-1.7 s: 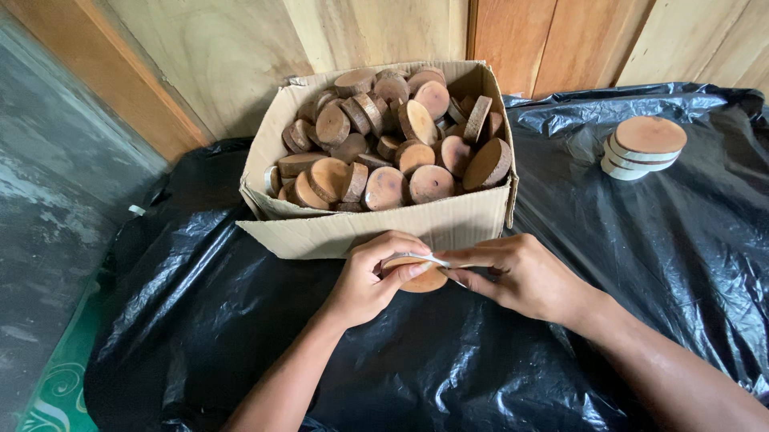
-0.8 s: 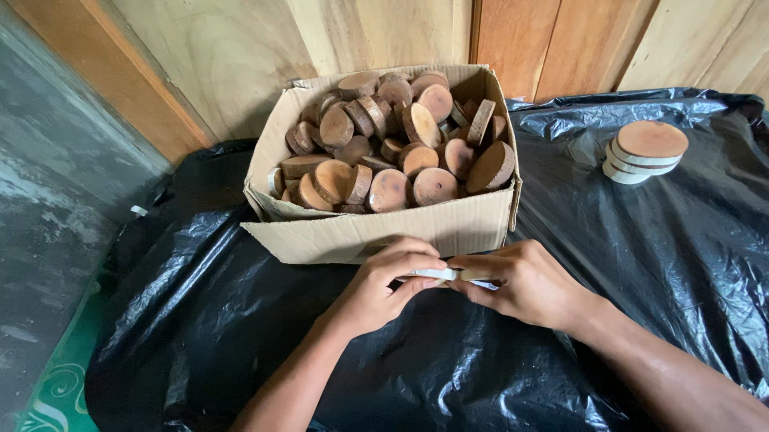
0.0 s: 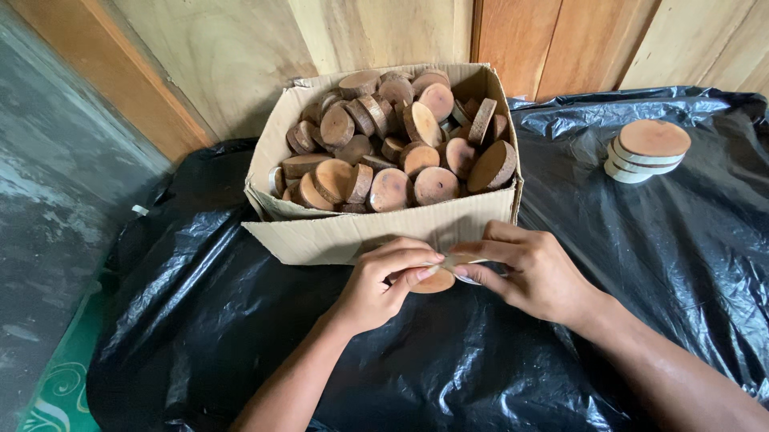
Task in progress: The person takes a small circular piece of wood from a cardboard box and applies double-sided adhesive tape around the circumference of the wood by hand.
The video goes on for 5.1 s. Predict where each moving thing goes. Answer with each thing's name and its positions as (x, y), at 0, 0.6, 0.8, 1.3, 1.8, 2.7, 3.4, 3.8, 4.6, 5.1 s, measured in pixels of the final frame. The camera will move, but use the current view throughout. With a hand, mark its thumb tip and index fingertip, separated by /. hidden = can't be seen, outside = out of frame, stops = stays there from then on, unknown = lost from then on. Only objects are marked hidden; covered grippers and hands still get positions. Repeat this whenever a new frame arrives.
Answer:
left hand: (431, 266)/(445, 259) (426, 263)/(442, 257) (431, 269)/(448, 265) (442, 283)/(450, 250) (442, 293)/(451, 260) (433, 281)/(440, 257) (435, 292)/(445, 254) (434, 294)/(445, 261) (439, 294)/(449, 267) (433, 286)/(441, 257)
right hand: (457, 271)/(448, 254) (454, 276)/(446, 261) (451, 282)/(450, 261) (455, 281)/(461, 276) (449, 280)/(455, 286) (450, 283)/(441, 270) (459, 290)/(448, 269) (457, 289)/(455, 296) (458, 285)/(466, 297) (452, 290)/(450, 286)

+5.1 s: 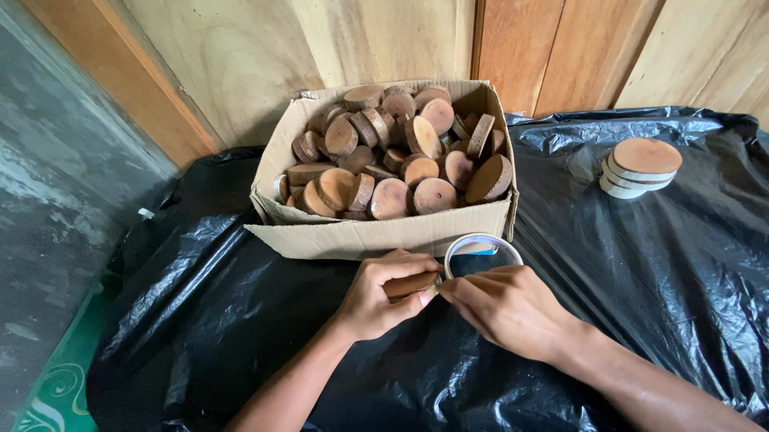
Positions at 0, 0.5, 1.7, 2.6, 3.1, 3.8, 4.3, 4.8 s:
round wood slice: (410, 284) (411, 285) (416, 293) (413, 278) (414, 274) (412, 285) (430, 309) (445, 303)
roll of white double-sided tape: (483, 263) (485, 262) (492, 258) (500, 253) (497, 239) (485, 246) (496, 237) (515, 221)
left hand: (430, 294)/(439, 266) (429, 291)/(446, 284) (431, 286)/(453, 278) (423, 264)/(440, 260) (429, 278)/(440, 253) (431, 295)/(442, 268) (460, 325)/(455, 303) (470, 323)/(471, 283)
right hand: (449, 298)/(448, 294) (462, 293)/(442, 287) (462, 296)/(452, 287) (452, 292)/(462, 291) (445, 290)/(448, 262) (444, 294)/(439, 273) (451, 285)/(452, 261) (468, 264)/(469, 233)

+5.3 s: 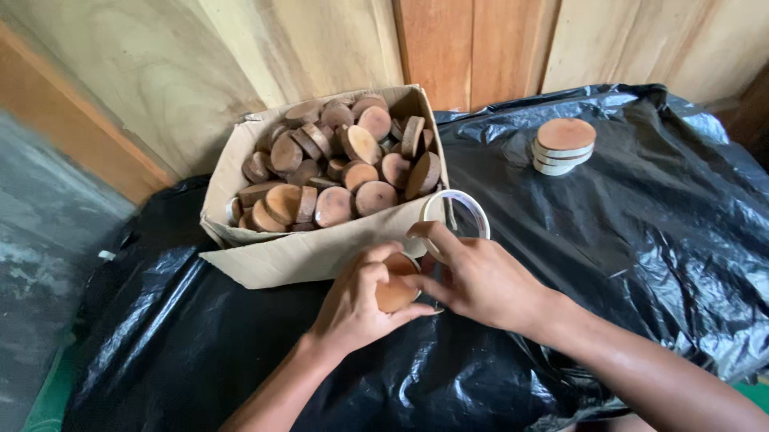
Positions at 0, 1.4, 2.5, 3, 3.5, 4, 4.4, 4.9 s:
round wood slice: (394, 282) (552, 147) (522, 162) stops
roll of white double-sided tape: (455, 224) (641, 160) (456, 213) (428, 240) (414, 250) (418, 252) (427, 255) (404, 276)
left hand: (433, 313)/(388, 283) (558, 176)/(546, 115) (437, 246)/(425, 208) (403, 270)/(395, 242) (370, 278)/(373, 274) (374, 292)/(370, 294) (365, 306)/(352, 274) (226, 219)/(218, 207)
right hand: (413, 285)/(412, 240) (591, 162)/(607, 143) (427, 257)/(427, 207) (409, 285)/(417, 221) (403, 286)/(394, 250) (395, 293)/(380, 263) (398, 302)/(382, 278) (384, 318)/(362, 301)

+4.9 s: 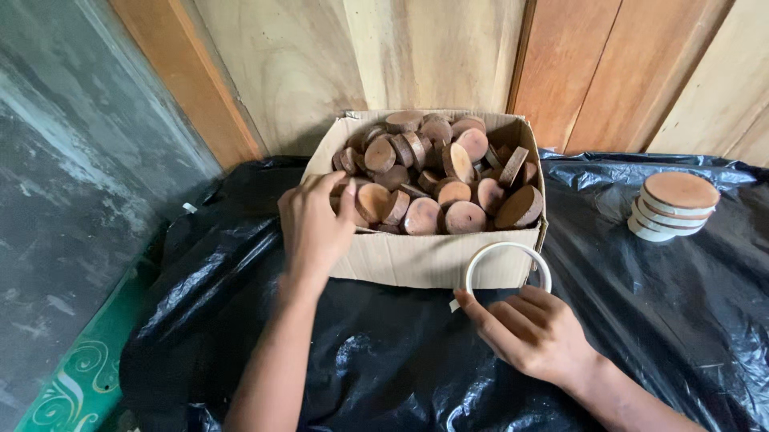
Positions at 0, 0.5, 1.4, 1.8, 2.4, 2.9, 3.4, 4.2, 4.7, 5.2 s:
roll of white double-sided tape: (507, 277) (502, 279) (511, 269) (546, 257) (538, 259) (546, 255) (540, 261) (533, 272) stops
round wood slice: (353, 210) (358, 206) (405, 182) (446, 296) (462, 305) (462, 277) stops
left hand: (350, 185)/(343, 172) (374, 214)/(372, 181) (376, 175)/(381, 164) (430, 294)/(444, 288) (461, 321)/(473, 278) (462, 288)/(481, 269) (467, 286)/(465, 269) (453, 288)/(477, 284) (453, 287)/(474, 279) (451, 288)/(478, 284)
right hand: (475, 311)/(461, 289) (471, 313)/(457, 290) (477, 303)/(467, 281) (503, 282)/(506, 272) (496, 288)/(496, 270) (511, 286)/(503, 273) (503, 288)/(493, 278) (487, 297)/(487, 279) stops

